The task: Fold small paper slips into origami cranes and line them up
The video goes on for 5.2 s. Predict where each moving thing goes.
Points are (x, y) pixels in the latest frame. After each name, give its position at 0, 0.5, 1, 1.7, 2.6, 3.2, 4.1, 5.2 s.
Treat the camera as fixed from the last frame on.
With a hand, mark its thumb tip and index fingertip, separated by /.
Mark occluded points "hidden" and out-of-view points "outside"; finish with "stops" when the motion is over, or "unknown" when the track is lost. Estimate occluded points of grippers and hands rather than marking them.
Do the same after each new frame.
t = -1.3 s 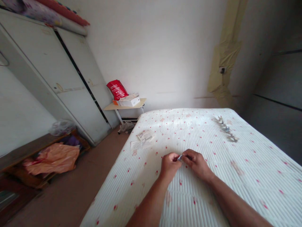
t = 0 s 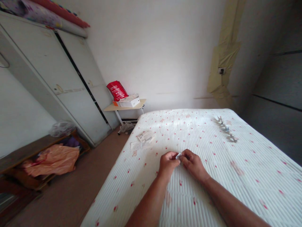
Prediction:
left hand: (181, 161)/(181, 156) (178, 154)/(180, 156) (179, 154)/(180, 157) (180, 156)/(180, 157) (180, 159)/(181, 160) (178, 155)/(177, 156) (177, 159)/(178, 154) (180, 160)/(177, 151)

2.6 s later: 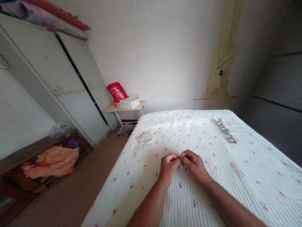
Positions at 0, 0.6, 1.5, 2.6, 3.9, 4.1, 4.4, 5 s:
left hand: (180, 160)/(181, 161) (177, 157)/(177, 157) (177, 160)/(178, 155) (180, 161)/(177, 152) (171, 160)/(176, 160) (170, 159)/(175, 162) (175, 162)/(175, 167) (176, 170)/(176, 172)
right hand: (182, 156)/(182, 160) (179, 158)/(182, 159) (179, 158)/(183, 160) (180, 156)/(182, 160) (183, 161)/(181, 163) (182, 163)/(179, 166) (182, 166)/(183, 173) (186, 172)/(182, 172)

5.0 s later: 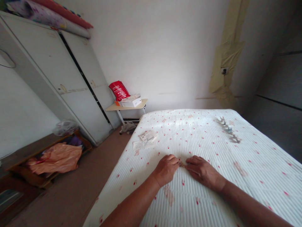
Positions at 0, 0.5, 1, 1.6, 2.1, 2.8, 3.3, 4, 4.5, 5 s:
right hand: (188, 170)/(185, 171) (187, 171)/(183, 170) (192, 166)/(189, 169) (186, 169)/(181, 166) (187, 170)/(182, 168) (188, 167)/(184, 166) (186, 166)/(185, 170) (188, 163)/(188, 166) (192, 162)/(189, 163) (191, 161)/(188, 161)

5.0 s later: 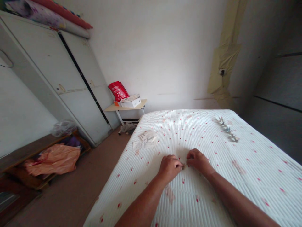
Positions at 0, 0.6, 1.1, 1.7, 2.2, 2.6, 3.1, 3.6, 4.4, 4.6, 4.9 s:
small folded paper slip: (183, 166) (182, 166) (181, 165) (180, 167) (179, 167) (179, 165) (183, 163) (182, 157) stops
left hand: (181, 166)/(184, 167) (180, 166)/(183, 166) (179, 166)/(181, 164) (170, 171)/(178, 168) (168, 170)/(175, 169) (176, 162)/(181, 162) (182, 162)/(184, 160) (180, 157)/(185, 154) (179, 155)/(182, 154) stops
right hand: (191, 161)/(188, 160) (193, 162)/(189, 160) (187, 165)/(185, 169) (187, 166)/(184, 169) (185, 169)/(183, 168) (186, 167)/(184, 169) (187, 163)/(186, 166) (186, 159)/(184, 159) stops

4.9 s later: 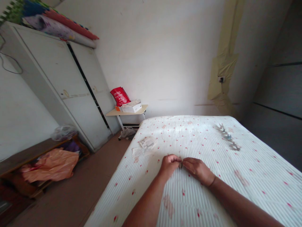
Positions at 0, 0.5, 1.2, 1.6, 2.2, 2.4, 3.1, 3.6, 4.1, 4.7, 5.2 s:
right hand: (185, 166)/(183, 167) (185, 166)/(182, 168) (184, 163)/(183, 162) (183, 165)/(183, 163) (183, 165)/(184, 161) (184, 165)/(184, 161) (185, 161)/(184, 160) (185, 160)/(184, 160) (185, 161)/(185, 160) (184, 161)/(184, 160) (184, 163)/(181, 162)

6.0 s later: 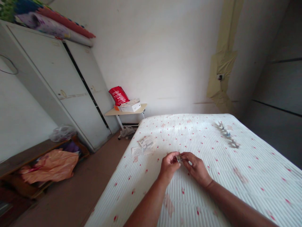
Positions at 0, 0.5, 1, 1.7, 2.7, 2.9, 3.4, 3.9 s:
left hand: (180, 165)/(180, 154) (180, 164)/(180, 153) (179, 160)/(180, 153) (178, 160)/(180, 156) (177, 160)/(179, 159) (177, 160)/(179, 158) (177, 159)/(179, 156) (176, 158)/(177, 156)
right hand: (184, 160)/(181, 160) (184, 160)/(179, 157) (183, 160)/(178, 158) (183, 159)/(181, 160) (184, 160)/(181, 161) (183, 160)/(181, 160) (183, 159)/(181, 153) (183, 157)/(182, 158)

